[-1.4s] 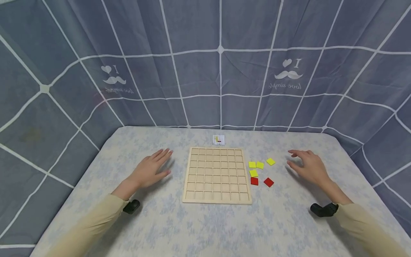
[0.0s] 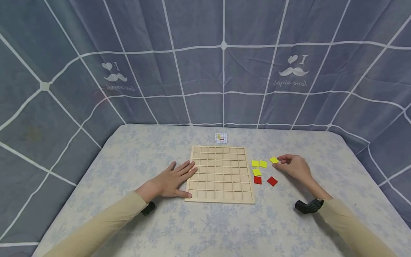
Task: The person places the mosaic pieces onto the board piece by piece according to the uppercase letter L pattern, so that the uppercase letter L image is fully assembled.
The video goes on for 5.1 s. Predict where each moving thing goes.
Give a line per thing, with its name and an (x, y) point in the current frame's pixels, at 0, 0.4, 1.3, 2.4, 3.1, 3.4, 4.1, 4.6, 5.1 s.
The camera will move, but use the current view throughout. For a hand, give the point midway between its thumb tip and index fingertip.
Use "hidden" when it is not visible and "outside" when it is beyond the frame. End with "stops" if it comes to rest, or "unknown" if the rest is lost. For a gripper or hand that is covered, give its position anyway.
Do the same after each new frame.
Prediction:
yellow square tile: (274, 160) (274, 160) (270, 154) (234, 151) (217, 154) (213, 154) stops
right hand: (274, 163) (275, 163) (271, 158) (234, 153) (216, 155) (212, 155) stops

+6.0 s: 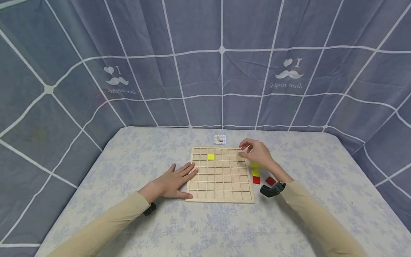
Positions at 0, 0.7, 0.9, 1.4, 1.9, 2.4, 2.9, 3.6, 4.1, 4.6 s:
yellow square tile: (262, 164) (262, 164) (262, 164) (262, 164) (262, 164) (260, 160) (244, 158) (217, 159) (212, 161) (211, 162)
right hand: (237, 151) (256, 152) (260, 155) (264, 163) (264, 166) (262, 162) (245, 159) (217, 161) (211, 163) (210, 164)

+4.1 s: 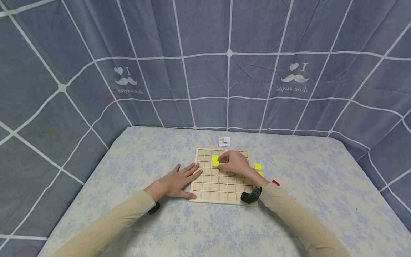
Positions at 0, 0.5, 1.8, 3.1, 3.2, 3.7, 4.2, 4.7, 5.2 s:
yellow square tile: (258, 166) (258, 166) (258, 166) (258, 166) (258, 165) (258, 162) (248, 159) (232, 161) (222, 166)
right hand: (215, 164) (215, 165) (249, 159) (259, 167) (260, 167) (259, 165) (249, 161) (233, 163) (222, 168)

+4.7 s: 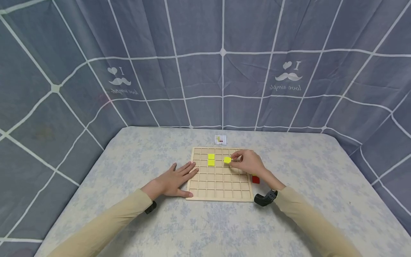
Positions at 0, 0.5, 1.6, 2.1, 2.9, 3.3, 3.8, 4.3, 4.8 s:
yellow square tile: (227, 160) (217, 165) (212, 169) stops
right hand: (228, 162) (217, 166) (212, 170) (212, 170) (213, 169) (231, 161) (253, 163) (258, 171) (256, 173)

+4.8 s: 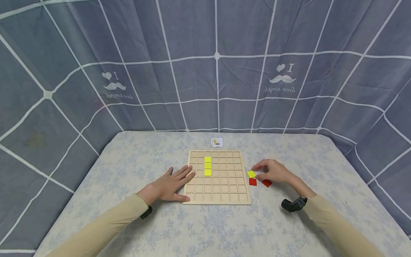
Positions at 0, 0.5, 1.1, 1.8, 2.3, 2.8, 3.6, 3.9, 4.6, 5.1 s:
yellow square tile: (252, 174) (252, 174) (249, 169) (229, 170) (216, 173) (209, 179) stops
right hand: (253, 175) (254, 175) (250, 171) (229, 172) (217, 176) (211, 180) (209, 181) (209, 181) (211, 179) (228, 168)

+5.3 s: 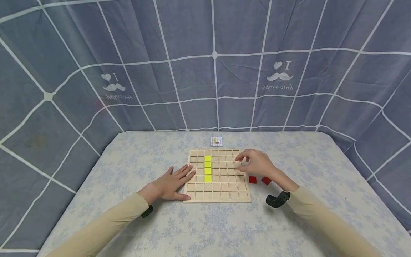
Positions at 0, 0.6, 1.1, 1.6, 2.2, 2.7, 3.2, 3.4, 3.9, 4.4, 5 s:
red square tile: (252, 180) (252, 180) (252, 180) (252, 180) (253, 179) (245, 172) (231, 171) (226, 171) (217, 175) (216, 178) (215, 178)
right hand: (235, 166) (253, 172) (252, 181) (253, 182) (254, 181) (246, 175) (232, 173) (226, 173) (218, 178) stops

